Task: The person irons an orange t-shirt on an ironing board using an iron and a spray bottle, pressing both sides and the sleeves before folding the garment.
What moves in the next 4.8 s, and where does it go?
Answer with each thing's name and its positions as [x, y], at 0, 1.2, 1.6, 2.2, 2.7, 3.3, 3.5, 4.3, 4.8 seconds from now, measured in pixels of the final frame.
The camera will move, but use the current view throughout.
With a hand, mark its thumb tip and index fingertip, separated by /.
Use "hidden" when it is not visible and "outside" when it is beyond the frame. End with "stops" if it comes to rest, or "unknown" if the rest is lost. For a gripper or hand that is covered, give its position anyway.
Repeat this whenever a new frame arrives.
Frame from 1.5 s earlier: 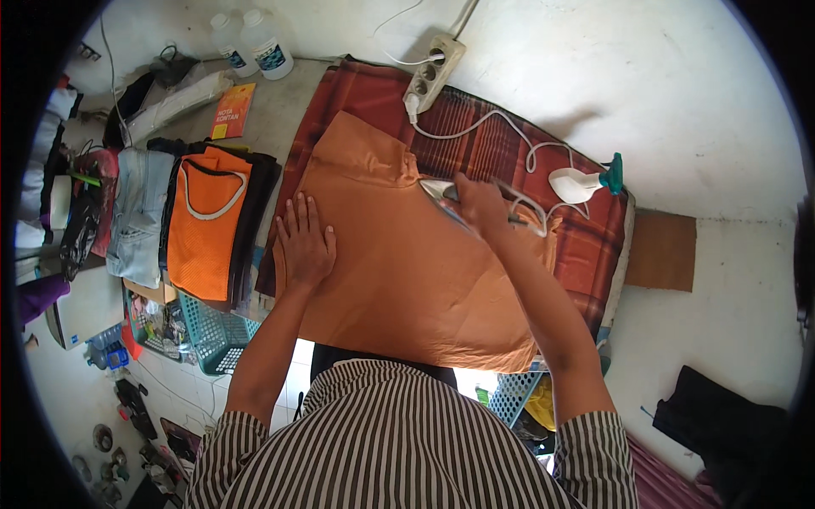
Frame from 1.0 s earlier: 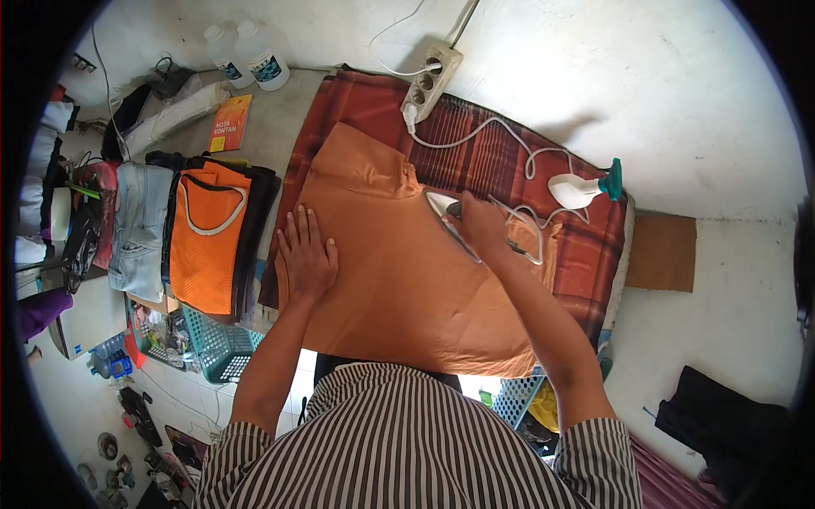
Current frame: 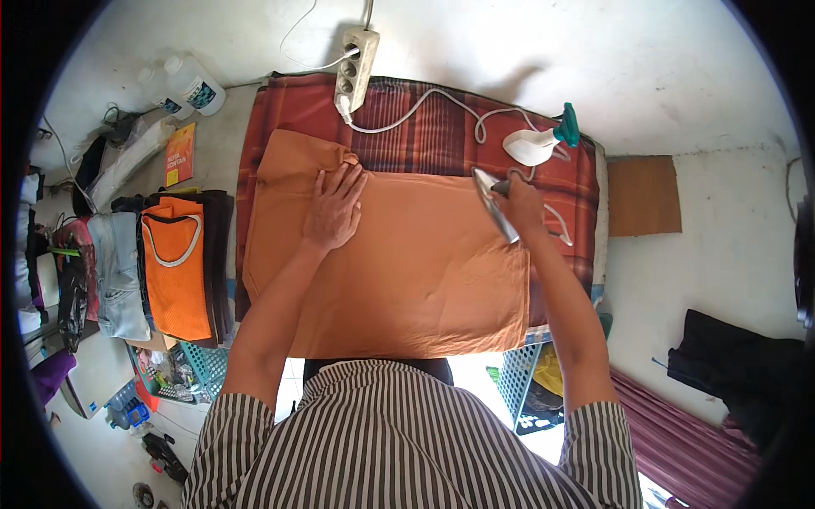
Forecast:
corded clothes iron: [502, 206] [502, 206] [481, 260] [439, 274] [517, 301] [509, 264] [505, 268] [509, 231] [511, 230]
left hand: [356, 203]/[363, 173] [354, 203]/[367, 172] [369, 220]/[360, 191] [366, 318]/[336, 313] [347, 324]/[316, 325] [462, 231]/[456, 207] [497, 189]/[495, 173] [511, 182]/[509, 175] [466, 183]/[465, 180]
right hand: [491, 193]/[507, 183] [491, 204]/[500, 187] [480, 287]/[474, 268] [430, 298]/[428, 278] [512, 327]/[511, 308] [510, 260]/[523, 253] [507, 259]/[523, 255] [514, 219]/[529, 220] [514, 224]/[528, 222]

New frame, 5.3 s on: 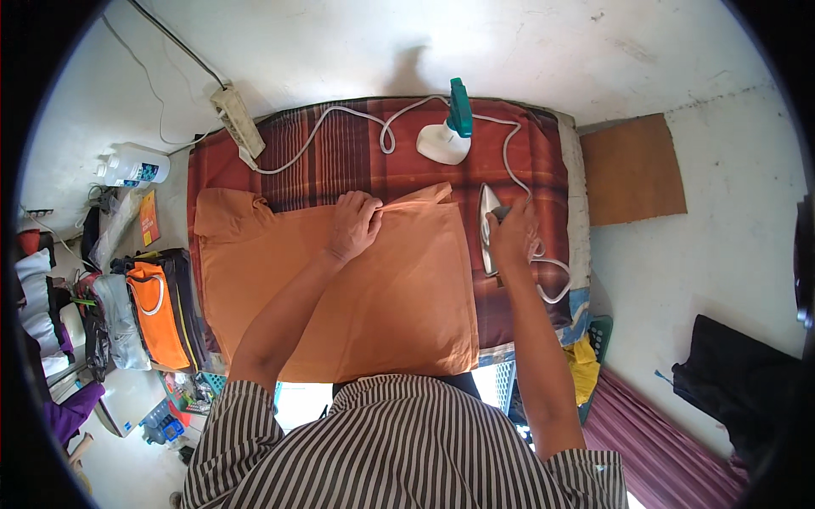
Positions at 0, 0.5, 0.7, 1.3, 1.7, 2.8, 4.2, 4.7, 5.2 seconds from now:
rust-orange t-shirt: [337, 289] [335, 291] [337, 291] [335, 287] [335, 287] [335, 287] [326, 275] [336, 303] [327, 340]
corded clothes iron: [497, 230] [503, 219] [503, 219] [498, 227] [452, 232] [421, 252] [544, 309] stops
left hand: [378, 212]/[378, 203] [372, 210]/[372, 193] [375, 210]/[375, 188] [422, 236]/[429, 201] [367, 227]/[352, 194] [316, 225]/[290, 199] [262, 362]/[262, 356] [277, 399]/[282, 389] [264, 435]/[271, 420]
right hand: [493, 211]/[516, 206] [420, 196]/[426, 189] [425, 190]/[434, 185] [491, 216]/[509, 205] [452, 230]/[466, 219] [411, 263]/[418, 244] [454, 354]/[459, 332] [466, 364]/[464, 355] [484, 391]/[476, 378]

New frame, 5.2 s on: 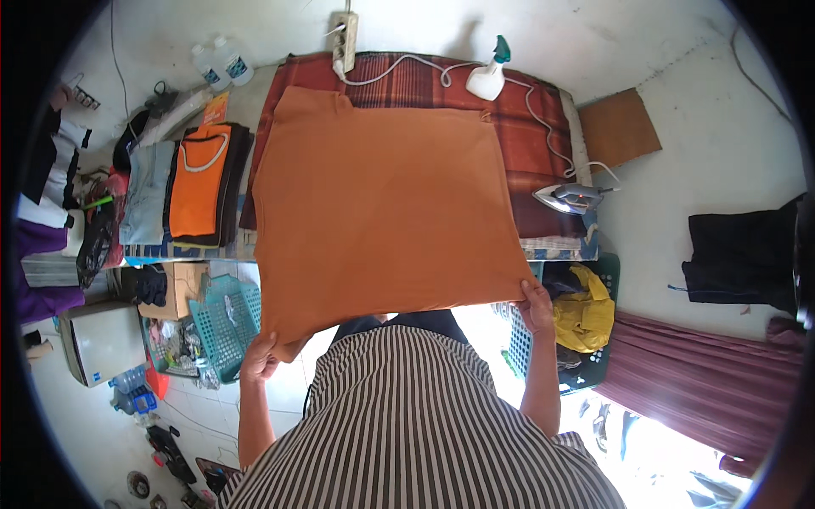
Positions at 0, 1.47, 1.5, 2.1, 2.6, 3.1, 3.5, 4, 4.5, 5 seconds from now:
rust-orange t-shirt: [382, 213] [384, 144] [380, 148] [391, 150] [398, 156] [380, 158] [372, 156] [380, 154] [366, 161] [364, 161]
corded clothes iron: [569, 199] [569, 199] [569, 199] [569, 199] [569, 198] [477, 180] [427, 205] [381, 205] [316, 213] [306, 218]
left hand: [270, 335]/[281, 325] [283, 252]/[292, 248] [284, 257]/[293, 254] [292, 278]/[298, 278] [348, 265]/[341, 255] [357, 265]/[352, 255] [359, 274]/[354, 267] [297, 232]/[285, 238] [282, 250]/[274, 257] [284, 253]/[279, 260]
right hand: [525, 283]/[515, 274] [505, 196]/[493, 200] [499, 201]/[488, 206] [508, 210]/[508, 212] [564, 196]/[574, 180] [466, 178]/[472, 167] [418, 223]/[413, 202] [370, 217]/[375, 200] [314, 233]/[315, 219] [303, 236]/[305, 222]

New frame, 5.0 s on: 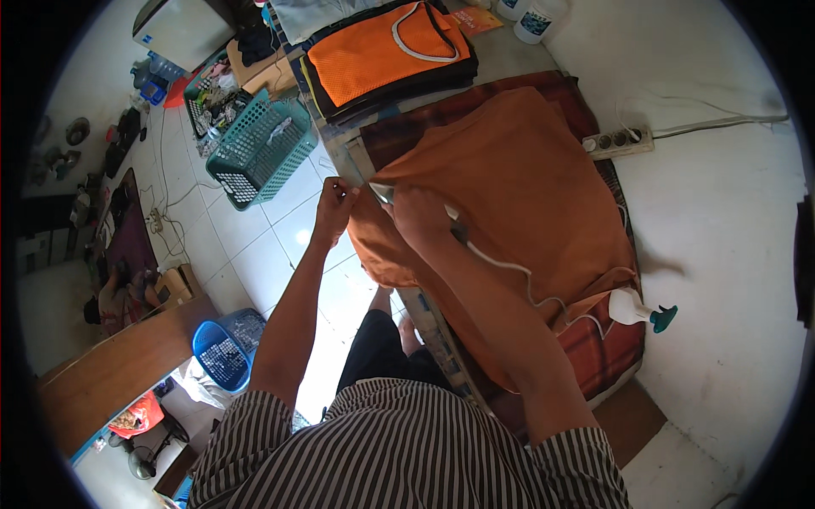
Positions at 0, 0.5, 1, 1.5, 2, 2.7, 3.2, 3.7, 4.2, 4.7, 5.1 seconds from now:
corded clothes iron: [407, 206] [462, 237] [466, 177] [429, 161] [418, 146] [483, 330] [470, 311] [458, 299] [543, 356] [542, 303] [537, 253]
left hand: [358, 189]/[348, 186] [430, 136]/[418, 119] [423, 127]/[413, 121] [363, 199]/[354, 200] [355, 202]/[345, 198] [350, 189]/[339, 186] [386, 282]/[394, 268] [386, 273]/[396, 263] [391, 276]/[395, 267] [404, 211]/[401, 177] [406, 208]/[403, 174]
right hand: [387, 207]/[402, 200] [444, 241]/[465, 233] [451, 186]/[471, 177] [413, 185]/[424, 169] [405, 170]/[414, 153] [464, 341]/[484, 331] [452, 307]/[475, 298] [433, 293]/[456, 281] [542, 337]/[553, 343] [533, 289]/[549, 286] [520, 237]/[537, 233]

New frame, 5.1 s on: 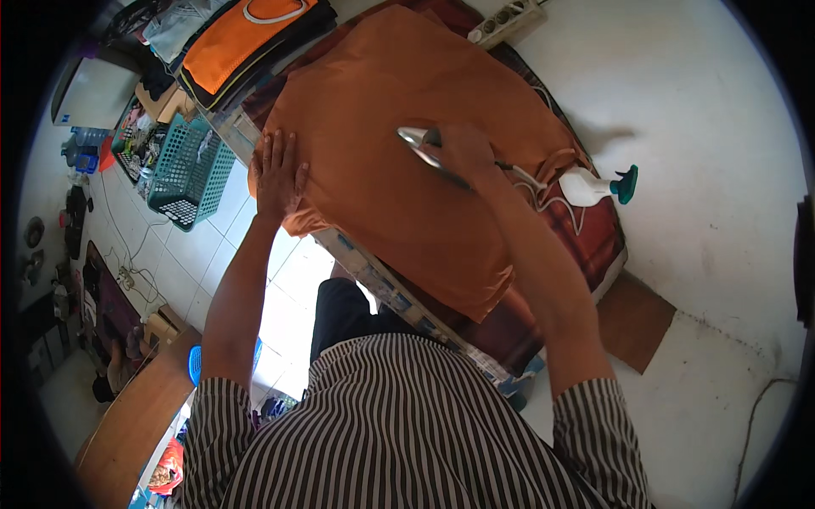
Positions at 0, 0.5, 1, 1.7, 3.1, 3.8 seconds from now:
rust-orange t-shirt: [407, 155] [407, 155] [407, 155] [406, 141] [417, 163] [485, 99]
corded clothes iron: [438, 151] [456, 297] [477, 303] [536, 335] stops
left hand: [303, 161]/[290, 132] [300, 163]/[287, 134] [302, 161]/[288, 130] [280, 115]/[274, 118] unknown
right hand: [423, 145]/[443, 137] [435, 309]/[453, 298] [463, 304]/[482, 296] [423, 296]/[435, 284] [691, 484]/[666, 471] [781, 353]/[763, 346]

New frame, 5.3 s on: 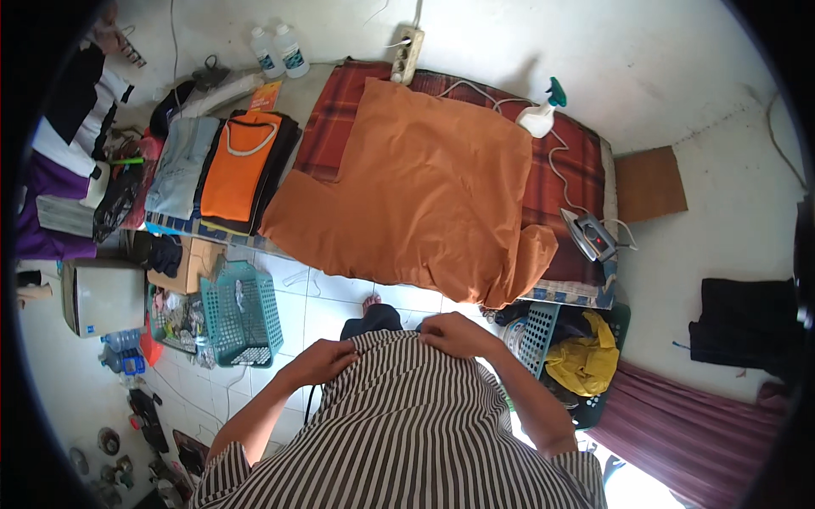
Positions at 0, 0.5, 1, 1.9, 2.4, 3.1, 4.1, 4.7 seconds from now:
rust-orange t-shirt: [423, 197] [423, 197] [423, 197] [423, 197] [423, 197] [440, 211] [444, 116] [495, 36]
left hand: [356, 360]/[353, 354] [443, 220]/[433, 222] [548, 259]/[542, 245] [563, 302]/[562, 289] [369, 260]/[366, 253] [300, 254]/[309, 250] unknown
right hand: [421, 340]/[425, 338] [358, 395]/[338, 365] [328, 435]/[323, 423] [402, 441]/[369, 436] [511, 304]/[508, 299] [540, 290]/[535, 280] [724, 118]/[710, 120] [756, 130]/[750, 124]

